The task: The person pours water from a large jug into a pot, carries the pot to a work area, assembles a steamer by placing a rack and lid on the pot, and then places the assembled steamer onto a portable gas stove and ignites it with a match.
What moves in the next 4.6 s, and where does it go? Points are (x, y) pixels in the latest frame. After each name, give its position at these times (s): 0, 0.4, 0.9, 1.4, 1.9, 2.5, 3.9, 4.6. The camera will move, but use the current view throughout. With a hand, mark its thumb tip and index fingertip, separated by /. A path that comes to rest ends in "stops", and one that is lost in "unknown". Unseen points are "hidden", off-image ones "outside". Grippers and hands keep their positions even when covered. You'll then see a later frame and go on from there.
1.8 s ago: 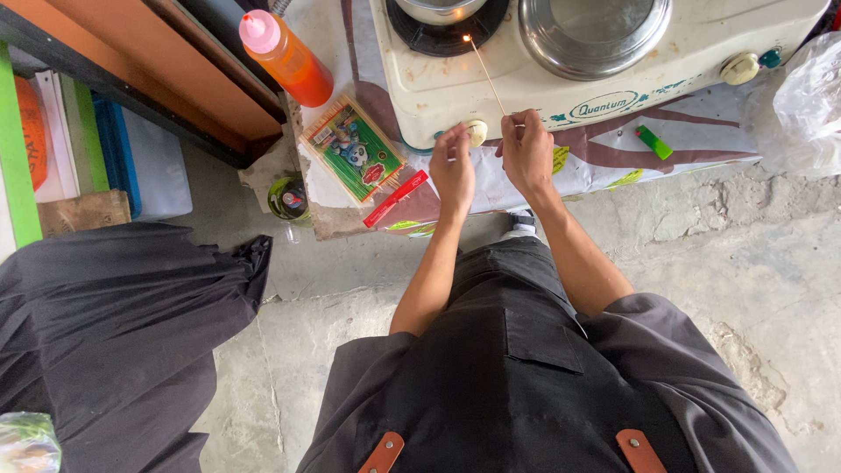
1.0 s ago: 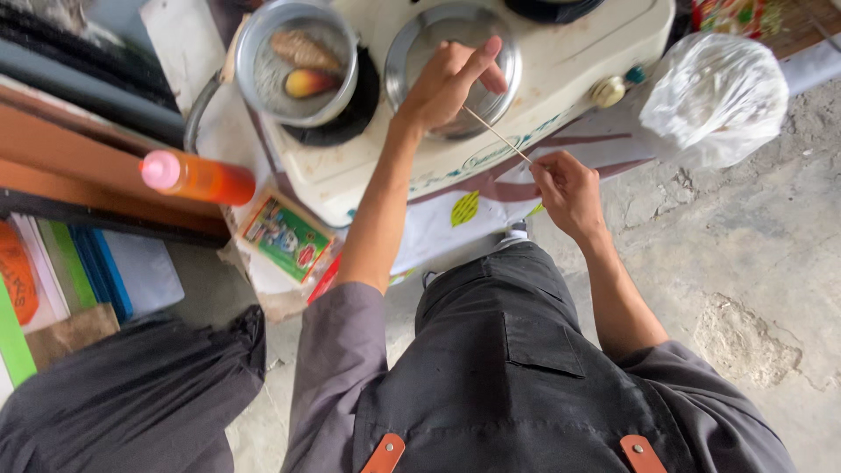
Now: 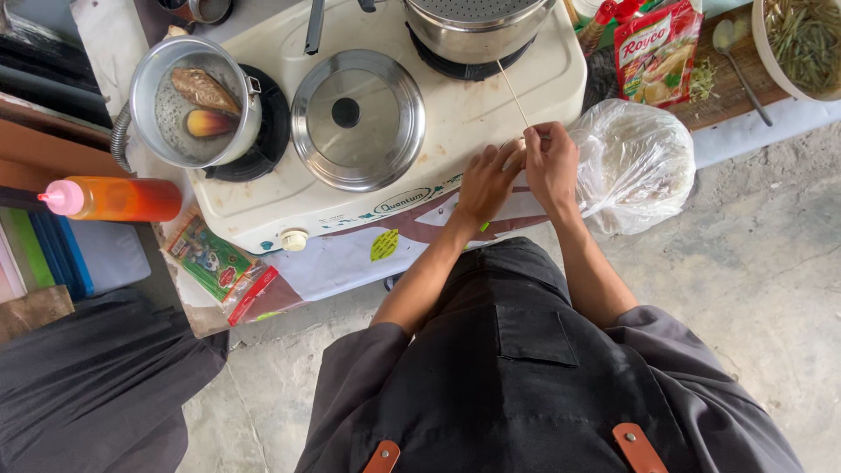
thin wooden skewer: (514, 95) (510, 88) (510, 83) (504, 85) (489, 133) (405, 233) (311, 257) (311, 257)
left hand: (510, 167)/(522, 147) (523, 159)/(518, 152) (522, 160)/(515, 154) (492, 199)/(485, 188) (458, 268)/(453, 260) (413, 308)/(407, 297) (351, 283)/(349, 274) (361, 254)/(353, 251)
right hand: (531, 128)/(532, 134) (522, 106)/(526, 114) (519, 110)/(526, 114) (512, 128)/(521, 131) (499, 184)/(505, 189) (424, 282)/(424, 279) (356, 287)/(360, 280) (373, 257)/(367, 245)

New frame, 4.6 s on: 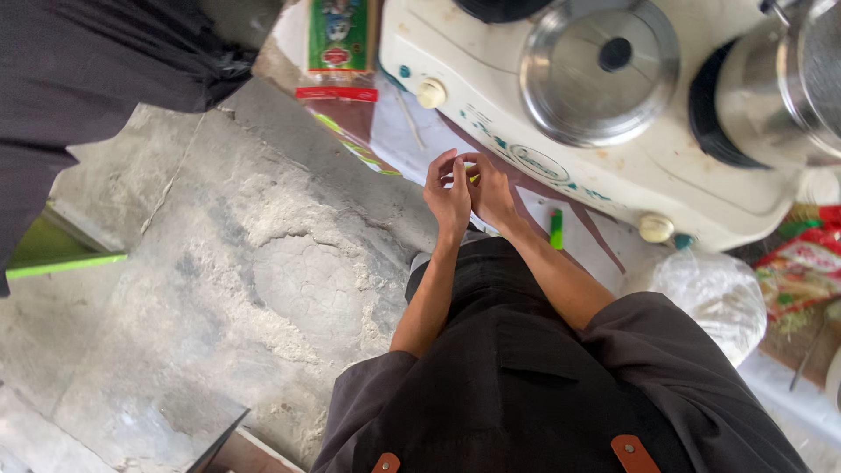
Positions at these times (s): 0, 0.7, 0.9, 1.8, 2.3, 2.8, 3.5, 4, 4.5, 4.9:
clear plastic bag of white food: (707, 305) (707, 305) (688, 305) (666, 301) (693, 316) (674, 318) (672, 304) (677, 313) (674, 298) (658, 306)
left hand: (458, 158)/(453, 150) (632, 308)/(631, 281) (644, 309)/(628, 261) (628, 293)/(610, 280) (698, 313)/(639, 277) (669, 320)/(660, 304) (648, 307)/(615, 268) (654, 321)/(624, 275) (670, 308)/(626, 264) (651, 298)/(613, 275)
right hand: (460, 170)/(463, 157) (697, 313)/(712, 308) (718, 324)/(776, 316) (728, 325)/(757, 303) (758, 337)/(748, 309) (720, 345)/(723, 311) (718, 328)/(725, 295) (721, 335)/(741, 306) (710, 321)/(733, 289) (697, 314)/(705, 296)

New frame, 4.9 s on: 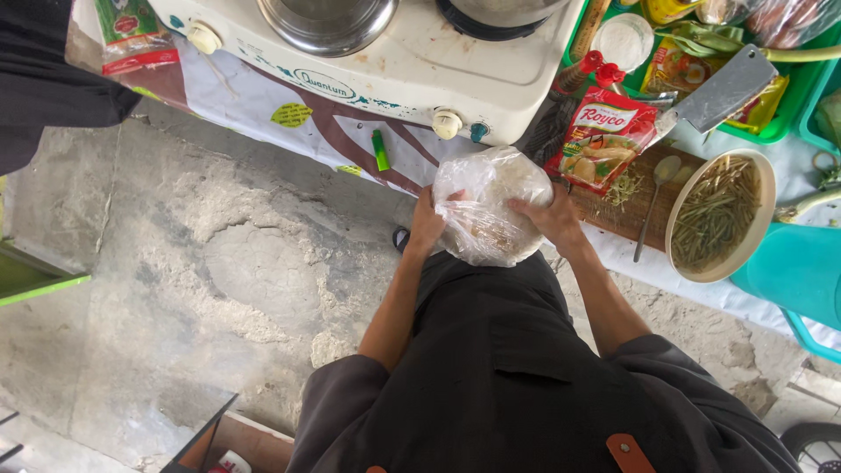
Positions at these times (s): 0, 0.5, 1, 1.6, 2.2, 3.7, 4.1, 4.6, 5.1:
clear plastic bag of white food: (491, 205) (464, 219) (346, 268) (227, 278) (45, 109) outside outside (69, 53) outside
left hand: (466, 196)/(445, 185) (412, 211)/(419, 207) (316, 284)/(319, 272) (218, 293)/(227, 282) (49, 133)/(58, 121) (23, 83)/(28, 94) (10, 95)/(18, 87) (86, 82)/(100, 73) outside
right hand: (510, 203)/(531, 185) (481, 213)/(511, 186) (343, 262)/(346, 215) (199, 267)/(193, 229) outside outside outside (8, 18)/outside outside

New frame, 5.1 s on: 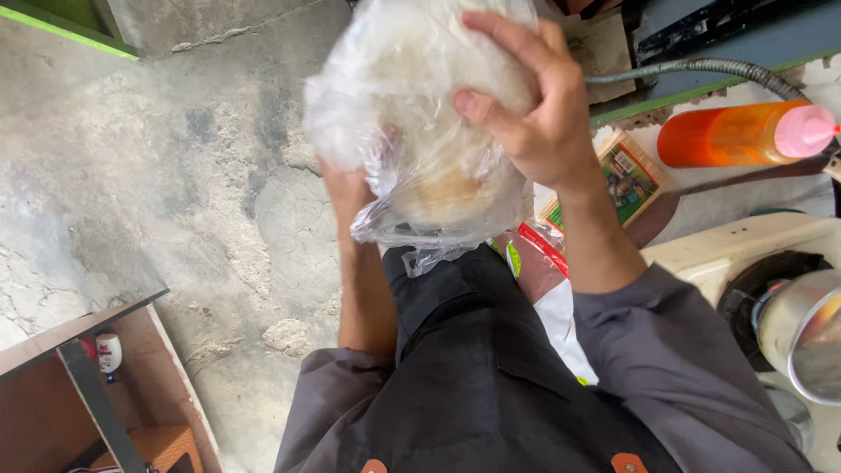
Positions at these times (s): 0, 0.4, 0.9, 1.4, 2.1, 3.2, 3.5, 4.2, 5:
clear plastic bag of white food: (427, 121) (486, 184) (490, 195) (481, 233) (469, 247) (493, 310) (480, 331) (390, 399) outside
left hand: (401, 134)/(373, 106) (462, 172)/(456, 156) (443, 183)/(430, 157) (447, 230)/(443, 197) (414, 221)/(438, 212) (460, 292)/(474, 272) (440, 320)/(451, 298) (357, 410)/(360, 379) outside
right hand: (479, 110)/(492, 49) (502, 147)/(515, 119) (544, 165)/(543, 130) (541, 198)/(538, 173) (525, 257)/(528, 224) (520, 337)/(532, 296) (511, 342)/(507, 302) (388, 402)/(383, 365) outside/(322, 460)

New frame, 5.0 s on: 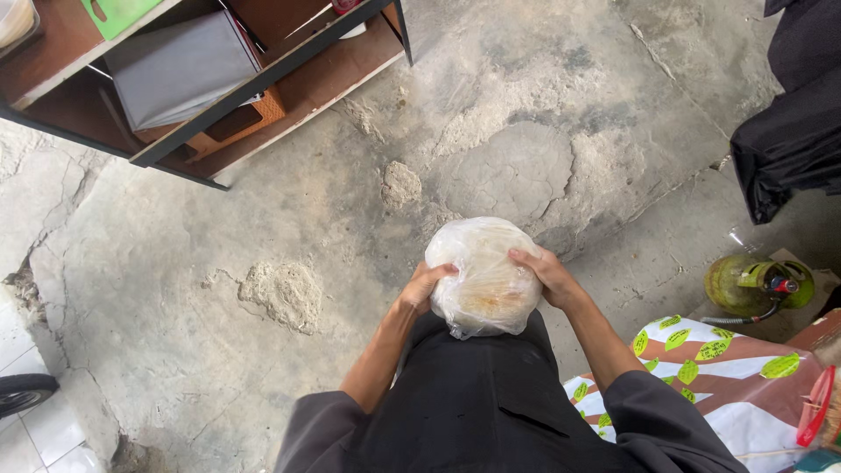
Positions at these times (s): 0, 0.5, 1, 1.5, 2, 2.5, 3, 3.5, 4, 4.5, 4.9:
clear plastic bag of white food: (484, 276) (476, 264) (469, 232) (440, 108) (418, 54) (436, 33) (433, 18) outside outside outside outside
left hand: (455, 270)/(461, 259) (423, 237)/(451, 235) (416, 188)/(442, 190) (386, 51)/(414, 63) (354, 11)/(391, 13) outside outside outside outside outside outside
right hand: (511, 253)/(504, 247) (518, 225)/(504, 230) (526, 193)/(496, 201) (491, 56)/(464, 68) outside/(451, 13) outside outside outside outside outside outside

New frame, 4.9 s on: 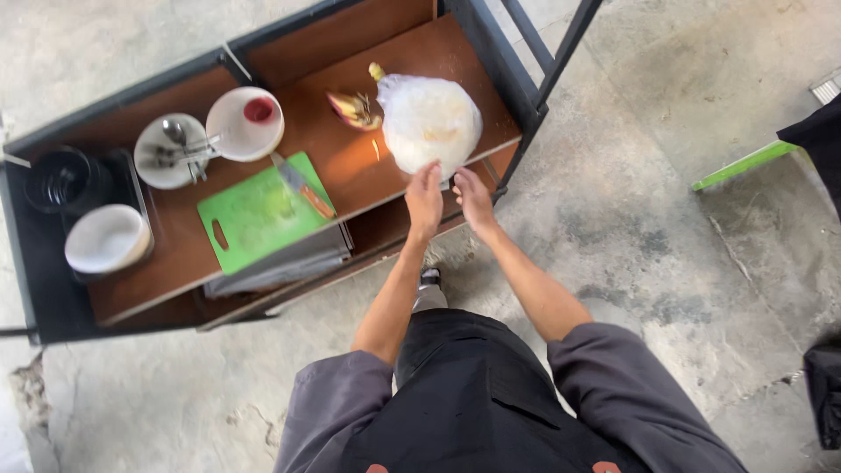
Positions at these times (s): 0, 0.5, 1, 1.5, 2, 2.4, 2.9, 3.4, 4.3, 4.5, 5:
left hand: (430, 169)/(427, 160) (493, 313)/(480, 295) outside/(462, 457) outside outside outside outside outside outside outside outside
right hand: (454, 175)/(457, 163) (489, 326)/(477, 315) (472, 468)/outside outside outside outside outside outside outside outside outside

